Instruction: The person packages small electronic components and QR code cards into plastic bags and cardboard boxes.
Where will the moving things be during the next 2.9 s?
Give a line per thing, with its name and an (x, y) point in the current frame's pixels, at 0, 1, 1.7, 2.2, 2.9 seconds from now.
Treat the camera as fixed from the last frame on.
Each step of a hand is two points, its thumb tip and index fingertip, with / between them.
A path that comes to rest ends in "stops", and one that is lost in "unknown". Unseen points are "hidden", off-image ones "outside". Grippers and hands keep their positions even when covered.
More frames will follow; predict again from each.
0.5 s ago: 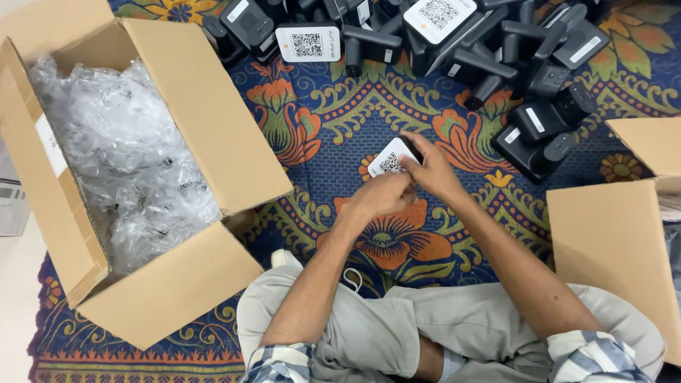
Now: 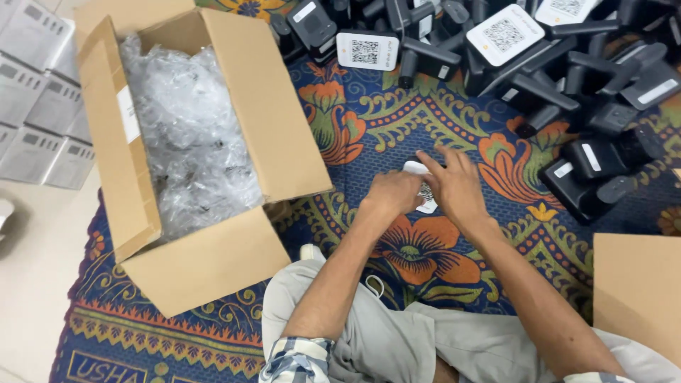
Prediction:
small clear plastic bag: hidden hidden (175, 121) (333, 134) (427, 167)
left hand: (419, 204)/(415, 187) (215, 175)/(219, 169) (167, 106)/(172, 98) (320, 118)/(316, 112) (444, 165)/(425, 154)
right hand: (428, 179)/(421, 152) (404, 188)/(400, 165) (403, 182)/(402, 161) (400, 180)/(404, 155) (443, 161)/(451, 149)

